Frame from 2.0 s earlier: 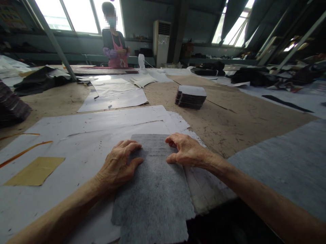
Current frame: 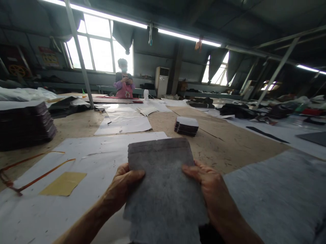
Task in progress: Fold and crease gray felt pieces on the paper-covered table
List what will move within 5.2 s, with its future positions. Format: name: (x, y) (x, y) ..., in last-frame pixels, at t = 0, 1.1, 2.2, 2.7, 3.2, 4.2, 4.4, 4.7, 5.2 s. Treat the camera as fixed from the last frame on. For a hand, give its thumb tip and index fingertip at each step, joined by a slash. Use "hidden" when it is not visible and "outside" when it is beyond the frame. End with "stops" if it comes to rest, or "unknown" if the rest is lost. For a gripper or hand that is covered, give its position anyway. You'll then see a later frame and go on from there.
gray felt pieces with notched corners: (164, 193) (158, 192) (159, 206) (186, 211) outside outside outside outside outside
right hand: (184, 165)/(179, 162) (184, 177)/(184, 177) (184, 183)/(183, 180) (219, 227)/(212, 214) outside unknown

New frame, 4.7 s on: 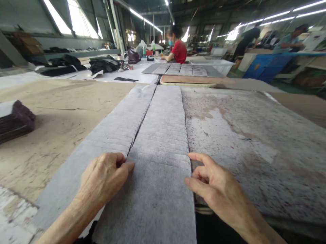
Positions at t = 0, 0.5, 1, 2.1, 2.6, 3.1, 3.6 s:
gray felt pieces with notched corners: (153, 205) (153, 206) (157, 209) (161, 206) (157, 202) (158, 200) (159, 199)
left hand: (133, 163)/(122, 176) (132, 162)/(123, 176) (126, 165)/(121, 164) (155, 197)/(152, 176) (155, 196)/(152, 176) (154, 193)/(153, 176) (153, 193)/(153, 177)
right hand: (188, 176)/(187, 157) (189, 178)/(186, 156) (190, 179)/(176, 168) (187, 174)/(172, 172) (174, 166)/(167, 161) (170, 163)/(171, 164) (168, 162)/(169, 162)

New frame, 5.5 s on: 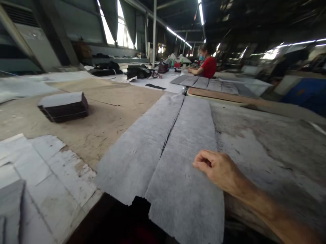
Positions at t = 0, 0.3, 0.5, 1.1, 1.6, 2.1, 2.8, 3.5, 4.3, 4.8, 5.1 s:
gray felt pieces with notched corners: (187, 195) (186, 198) (187, 196) (189, 198) (189, 202) (189, 202) (189, 196) (190, 198) (185, 188) stops
right hand: (196, 161)/(200, 168) (195, 163)/(199, 169) (194, 163)/(199, 169) (193, 162)/(198, 168) (193, 163)/(197, 168) (208, 168)/(211, 164) (204, 165)/(213, 173) (203, 166)/(212, 173) (203, 168)/(211, 173) (204, 167)/(213, 173) (205, 168)/(210, 164)

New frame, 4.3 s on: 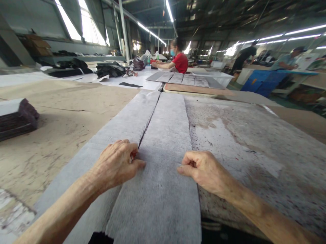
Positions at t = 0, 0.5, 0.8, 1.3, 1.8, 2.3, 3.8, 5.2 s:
gray felt pieces with notched corners: (159, 200) (159, 200) (160, 200) (162, 204) (160, 210) (160, 210) (161, 214) (155, 193)
left hand: (141, 159)/(135, 161) (137, 157)/(133, 165) (136, 155)/(135, 150) (163, 196)/(156, 158) (117, 196)/(111, 161) (134, 197)/(124, 164) (158, 217)/(149, 175) (130, 156)/(130, 137)
right hand: (180, 168)/(187, 172) (179, 168)/(188, 173) (181, 168)/(185, 163) (171, 190)/(169, 158) (173, 174)/(169, 148) (150, 195)/(143, 163) (188, 176)/(196, 186) (152, 177)/(146, 153)

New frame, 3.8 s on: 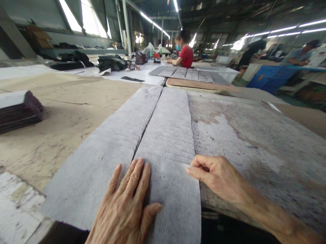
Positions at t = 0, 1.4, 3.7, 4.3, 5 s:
gray felt pieces with notched corners: (163, 202) (158, 183) (158, 183) (158, 183) hidden
left hand: (160, 204)/(152, 166) (134, 147)/(133, 130) (146, 177)/(152, 155) unknown
right hand: (190, 168)/(198, 178) (155, 168)/(149, 146) (151, 161)/(151, 137) (96, 173)/(100, 168) outside

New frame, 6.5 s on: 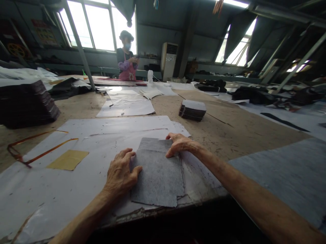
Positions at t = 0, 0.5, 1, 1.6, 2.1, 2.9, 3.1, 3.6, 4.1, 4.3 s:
stack of gray felt pieces: (158, 172) (157, 170) (144, 165) (147, 173) (147, 175) stops
right hand: (168, 156)/(166, 140) (165, 149)/(165, 136) (152, 149)/(156, 141) (161, 159)/(167, 152) (160, 159)/(168, 151) (161, 154)/(159, 145) (160, 155)/(160, 148) (161, 152)/(167, 151) (163, 151)/(167, 155) (163, 152)/(168, 155)

